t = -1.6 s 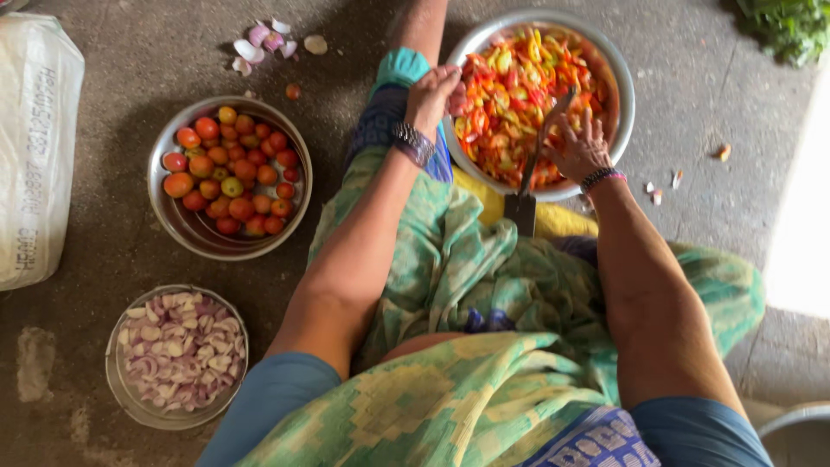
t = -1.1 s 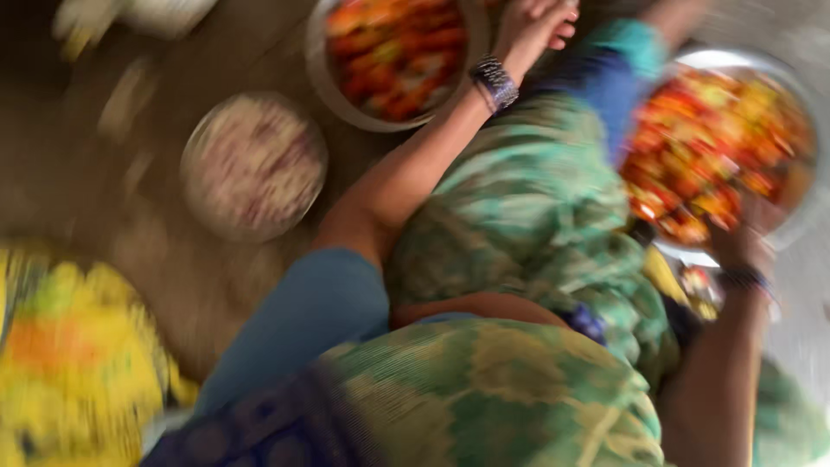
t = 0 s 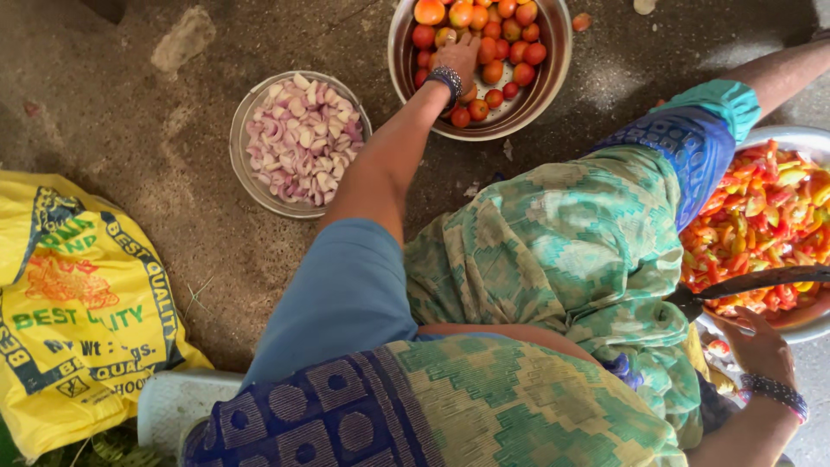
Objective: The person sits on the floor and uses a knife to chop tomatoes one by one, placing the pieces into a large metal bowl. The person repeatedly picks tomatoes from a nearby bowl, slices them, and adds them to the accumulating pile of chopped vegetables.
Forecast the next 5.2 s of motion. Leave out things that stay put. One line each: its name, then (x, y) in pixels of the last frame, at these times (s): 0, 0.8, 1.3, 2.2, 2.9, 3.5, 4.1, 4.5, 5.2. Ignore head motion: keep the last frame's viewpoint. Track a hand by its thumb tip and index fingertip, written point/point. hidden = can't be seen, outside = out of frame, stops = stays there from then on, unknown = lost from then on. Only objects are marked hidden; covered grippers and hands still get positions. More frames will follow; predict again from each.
yellow-green tomato: (445, 38) hidden hidden outside (780, 262) (805, 261) (807, 257) (801, 246) (783, 241)
orange-red tomato: hidden (436, 46) (531, 102) (777, 247) hidden hidden (735, 232) hidden hidden
left hand: (466, 75)/(473, 49) (449, 24)/(450, 31) (475, 106)/(474, 97) outside (766, 262)/(778, 240) (801, 256)/(802, 240) (783, 231)/(799, 222) (797, 242)/(810, 233) (784, 244)/(778, 233)
right hand: (714, 315)/(738, 304) (717, 312)/(741, 301) (719, 312)/(745, 300) outside (778, 283)/(811, 266) (817, 276)/outside (828, 271)/(818, 260) (798, 274)/(815, 270) (795, 267)/(801, 262)

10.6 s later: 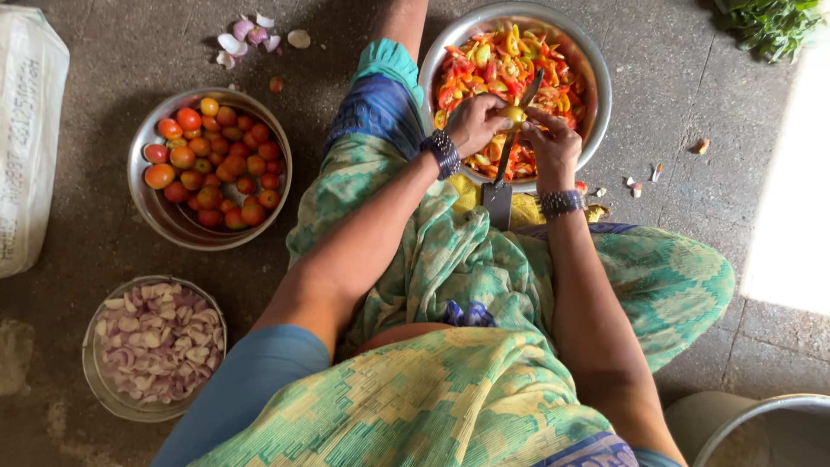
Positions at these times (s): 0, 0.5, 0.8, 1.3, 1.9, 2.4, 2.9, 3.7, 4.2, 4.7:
orange-red tomato: hidden hidden hidden hidden hidden hidden hidden hidden (464, 121) (504, 137)
left hand: (512, 115)/(508, 113) (505, 111)/(504, 105) (513, 121)/(512, 113) (512, 115)/(511, 112) (504, 115)/(505, 110) (522, 114)/(519, 109) (510, 114)/(511, 113) (517, 115)/(516, 115) (469, 77)/(471, 72) (493, 90)/(518, 92)
right hand: (529, 122)/(531, 112) (535, 120)/(538, 113) (530, 126)/(533, 115) (528, 123)/(533, 112) (529, 123)/(532, 115) (528, 124)/(530, 111) (529, 126)/(532, 114) (530, 124)/(534, 117) (580, 111)/(589, 97) (497, 158)/(510, 126)

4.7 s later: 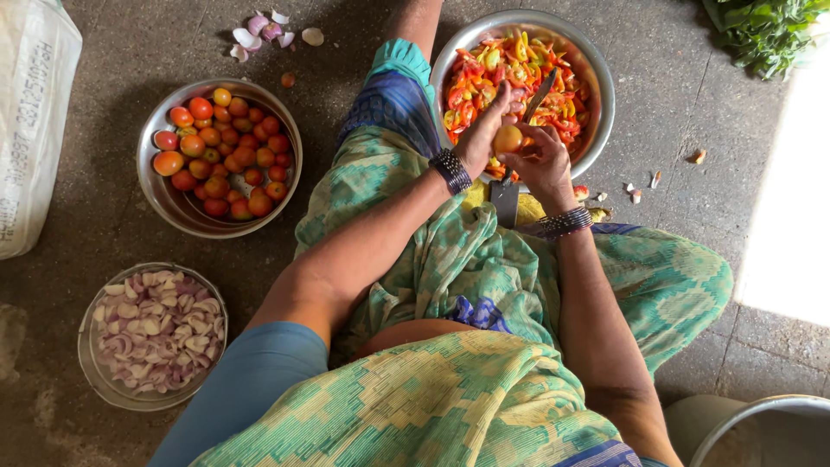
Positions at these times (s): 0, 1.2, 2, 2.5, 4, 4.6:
orange-red tomato: (507, 139) (534, 122) (518, 141) (523, 128) (512, 127) (514, 121)
left hand: (498, 91)/(521, 94) (523, 125)/(526, 111) (517, 136)/(515, 132) (516, 136)/(520, 108) (511, 134)/(514, 122) (512, 127)/(514, 115)
right hand: (499, 159)/(513, 127) (540, 130)/(546, 112) (529, 144)/(531, 134) (542, 136)/(538, 128) (521, 136)/(522, 130) (522, 133)/(524, 124)

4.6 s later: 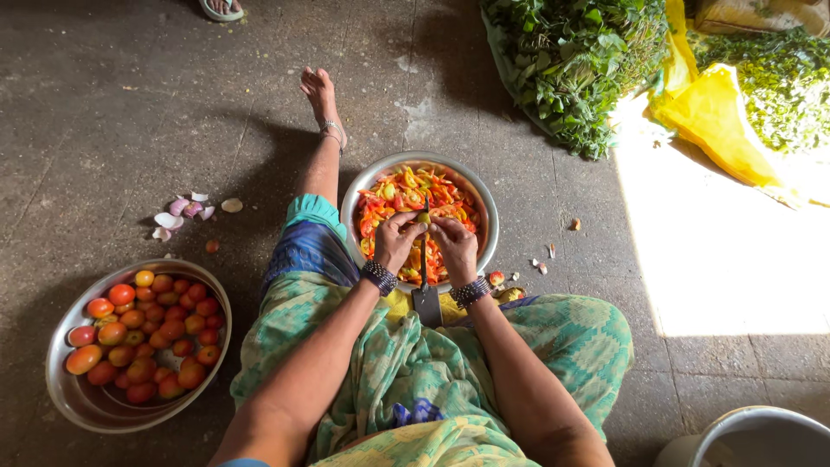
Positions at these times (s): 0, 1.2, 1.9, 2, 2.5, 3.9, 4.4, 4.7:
right hand: (432, 226)/(432, 219) (436, 228)/(437, 219) (435, 226)/(435, 225) (435, 224)/(434, 223) (434, 223)/(436, 216) (475, 224)/(479, 215) (475, 226)/(476, 218) (472, 220)/(471, 215)

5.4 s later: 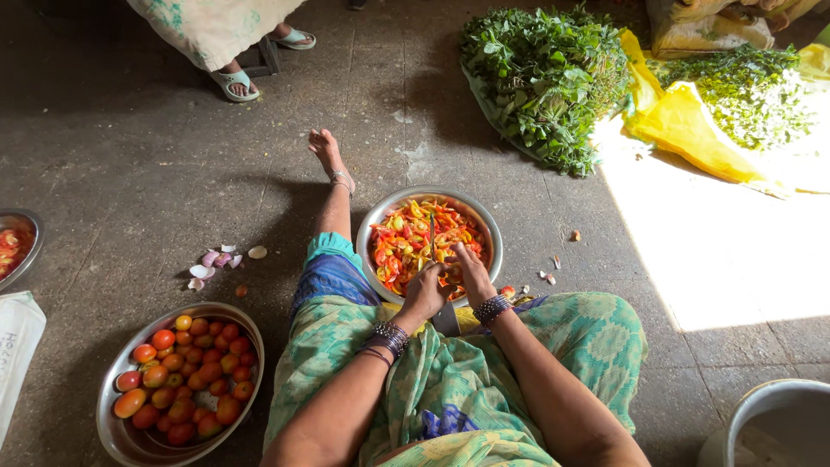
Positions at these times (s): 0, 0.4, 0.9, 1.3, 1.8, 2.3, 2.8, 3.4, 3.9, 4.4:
small orange tomato: hidden (430, 266) (430, 258) (429, 254) (424, 256) (425, 253) (428, 246) (426, 245) (437, 247) hidden
left hand: (453, 283)/(450, 268) (441, 267)/(436, 263) (429, 261)/(428, 255) (428, 260)/(427, 253) (422, 259)/(422, 254) (423, 258)/(423, 251) (425, 250)/(427, 244) (422, 252)/(422, 246) (428, 251)/(426, 247) (415, 243)/(407, 243)
right hand: (461, 246)/(452, 246) (445, 259)/(443, 251) (438, 261)/(438, 257) (440, 259)/(438, 256) (436, 257)/(434, 252) (434, 258)/(434, 251) (435, 252)/(434, 244) (434, 253)/(434, 246) (438, 252)/(438, 244) (433, 239)/(439, 241)

